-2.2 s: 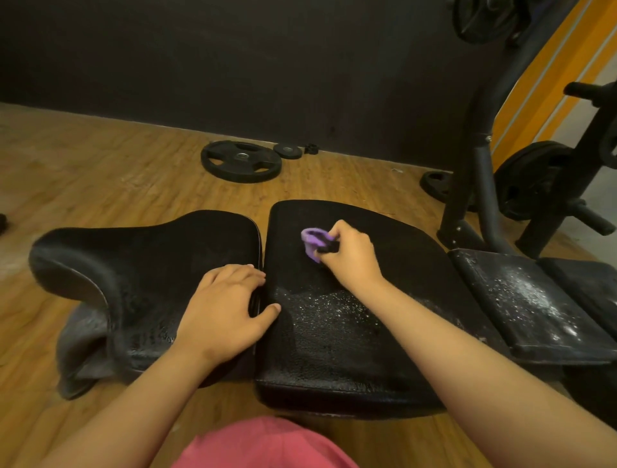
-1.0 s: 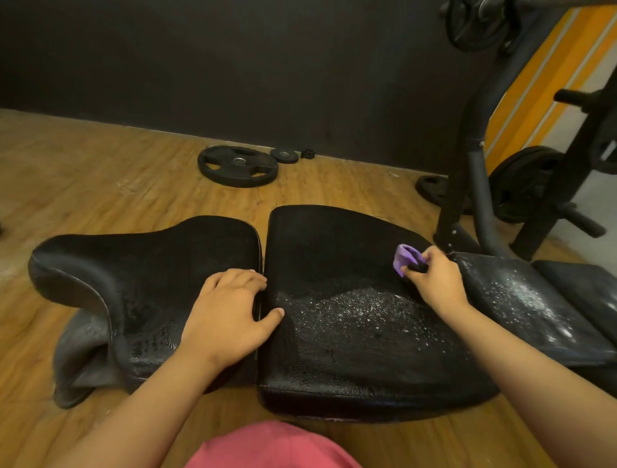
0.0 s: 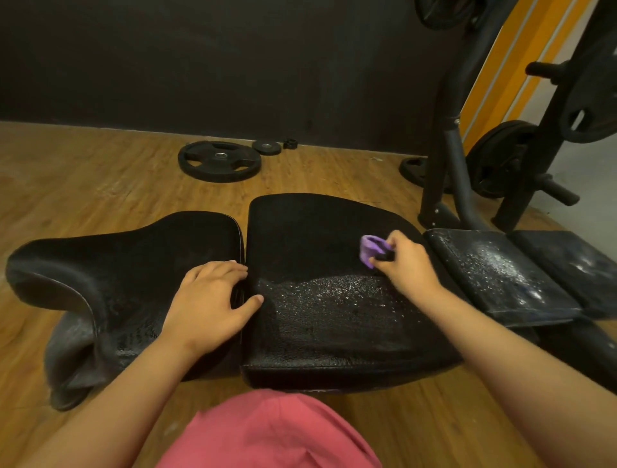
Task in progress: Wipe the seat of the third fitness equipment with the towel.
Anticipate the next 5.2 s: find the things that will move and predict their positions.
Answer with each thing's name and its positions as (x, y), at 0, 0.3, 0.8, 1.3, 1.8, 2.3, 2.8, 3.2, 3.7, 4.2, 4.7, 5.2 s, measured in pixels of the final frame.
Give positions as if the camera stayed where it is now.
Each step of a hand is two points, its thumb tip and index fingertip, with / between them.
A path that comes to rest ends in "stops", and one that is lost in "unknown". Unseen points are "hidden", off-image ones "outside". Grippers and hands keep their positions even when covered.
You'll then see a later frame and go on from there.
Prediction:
purple and black towel: (374, 250) (427, 261) (361, 237) (295, 227) (258, 275) (264, 267) (285, 258) (306, 284) (311, 307) (337, 322) (347, 304) (379, 287)
left hand: (262, 296)/(250, 272) (262, 296)/(248, 274) (265, 293)/(249, 274) (264, 294)/(250, 270) (248, 304)/(240, 285) (248, 306)/(240, 281) (247, 313)/(246, 282) (248, 313)/(246, 284) (250, 312)/(247, 282) (276, 307)/(252, 276) stops
right hand: (371, 262)/(384, 255) (428, 272)/(442, 266) (359, 248)/(371, 242) (296, 236)/(308, 224) (259, 288)/(267, 276) (261, 265)/(259, 257) (285, 259)/(284, 257) (300, 287)/(297, 280) (306, 311)/(298, 302) (330, 328)/(321, 316) (342, 306)/(337, 300) (374, 289)/(371, 282)

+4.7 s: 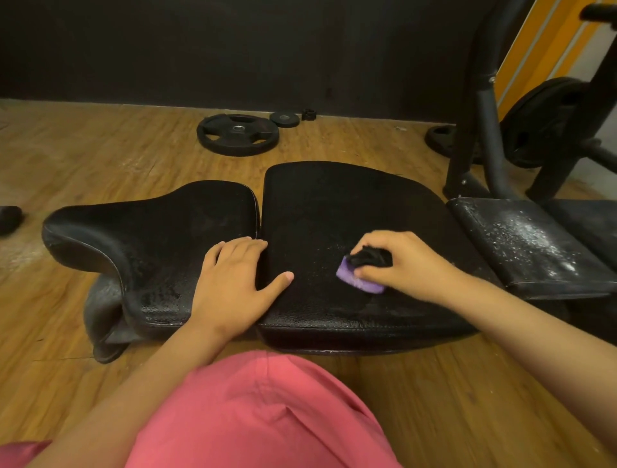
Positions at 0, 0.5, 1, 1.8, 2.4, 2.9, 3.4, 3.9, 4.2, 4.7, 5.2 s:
purple and black towel: (362, 269) (395, 255) (422, 245) (445, 292) (500, 269) (441, 288) (301, 294) (467, 257) (441, 288) (444, 299) (424, 281)
right hand: (356, 272)/(351, 265) (390, 256)/(387, 249) (419, 246)/(420, 244) (440, 293)/(440, 287) (499, 267)/(506, 271) (442, 286)/(449, 289) (296, 282)/(305, 275) (470, 269)/(481, 255) (463, 316)/(447, 297) (467, 326)/(446, 313) (440, 308)/(421, 293)

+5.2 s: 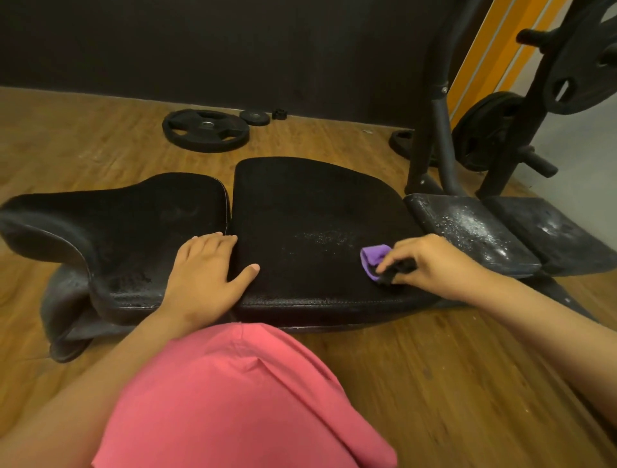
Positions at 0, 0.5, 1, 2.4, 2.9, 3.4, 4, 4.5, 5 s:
purple and black towel: (380, 263) (353, 232) (331, 211) (344, 250) (339, 248) (314, 228) (289, 238) (288, 256) (367, 201)
left hand: (256, 265)/(233, 236) (259, 263)/(233, 236) (256, 257)/(233, 235) (255, 254)/(235, 232) (254, 254)/(234, 235) (255, 253)/(234, 235) (244, 253)/(233, 238) (254, 255)/(235, 237) (260, 248)/(245, 219)
right hand: (394, 286)/(377, 274) (365, 246)/(351, 239) (339, 222)/(328, 216) (340, 245)/(338, 245) (328, 246)/(331, 243) (304, 222)/(307, 218) (275, 232)/(280, 229) (276, 243)/(280, 241) (364, 188)/(367, 190)

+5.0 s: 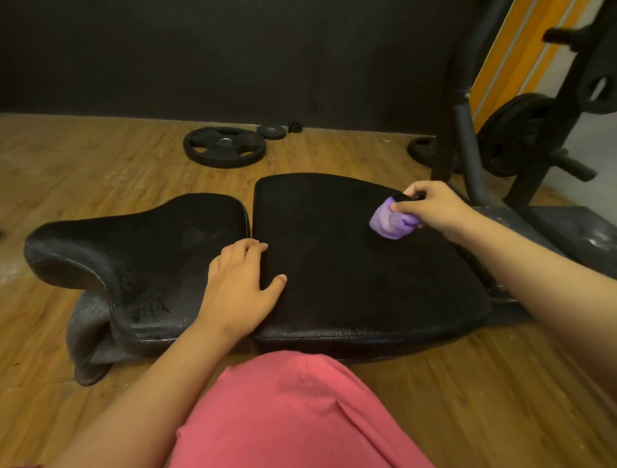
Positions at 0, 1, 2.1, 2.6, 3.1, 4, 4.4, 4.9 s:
purple and black towel: (394, 218) (417, 265) (327, 261) (313, 263) (320, 244) (339, 255) (239, 245) (186, 212)
left hand: (283, 272)/(267, 241) (332, 275)/(323, 246) (254, 271)/(241, 255) (265, 292)/(253, 283) (276, 301)/(267, 275) (204, 258)/(188, 241) (137, 257)/(122, 242) (129, 258)/(125, 241)
right hand: (391, 204)/(395, 206) (405, 257)/(405, 251) (314, 250)/(317, 250) (299, 252)/(301, 251) (313, 232)/(314, 232) (323, 248)/(323, 242) (229, 234)/(234, 231) (177, 202)/(180, 204)

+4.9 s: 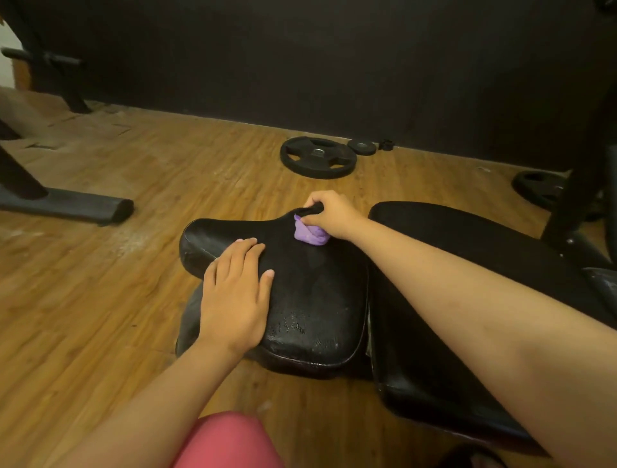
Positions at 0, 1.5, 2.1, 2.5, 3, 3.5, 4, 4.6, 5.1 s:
purple and black towel: (310, 228) (530, 324) outside outside outside outside outside outside outside
left hand: (269, 269)/(261, 249) (496, 288)/(488, 266) outside outside outside outside outside outside outside
right hand: (305, 217)/(307, 219) (526, 298)/(530, 295) outside outside outside outside outside outside outside

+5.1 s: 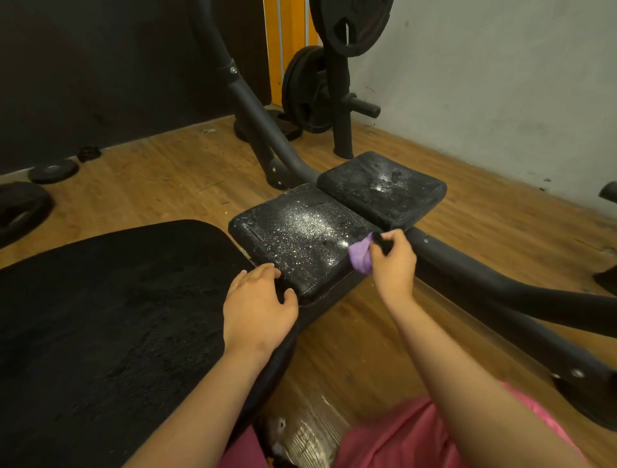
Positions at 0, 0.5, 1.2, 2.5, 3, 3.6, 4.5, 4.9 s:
purple and black towel: (365, 252) (367, 183) (223, 215) (256, 200) (305, 177) (302, 180) (243, 208) (256, 202)
left hand: (287, 281)/(278, 263) (249, 246)/(243, 233) (236, 238)/(231, 232) (237, 242)/(230, 237) (238, 241)/(230, 237) (247, 237)/(233, 228) (255, 238)/(236, 226) (255, 239)/(235, 225)
right hand: (374, 244)/(375, 243) (371, 169)/(374, 169) (220, 217)/(213, 214) (259, 204)/(252, 202) (309, 179)/(301, 175) (306, 180)/(302, 176) (250, 209)/(241, 206) (265, 200)/(254, 198)

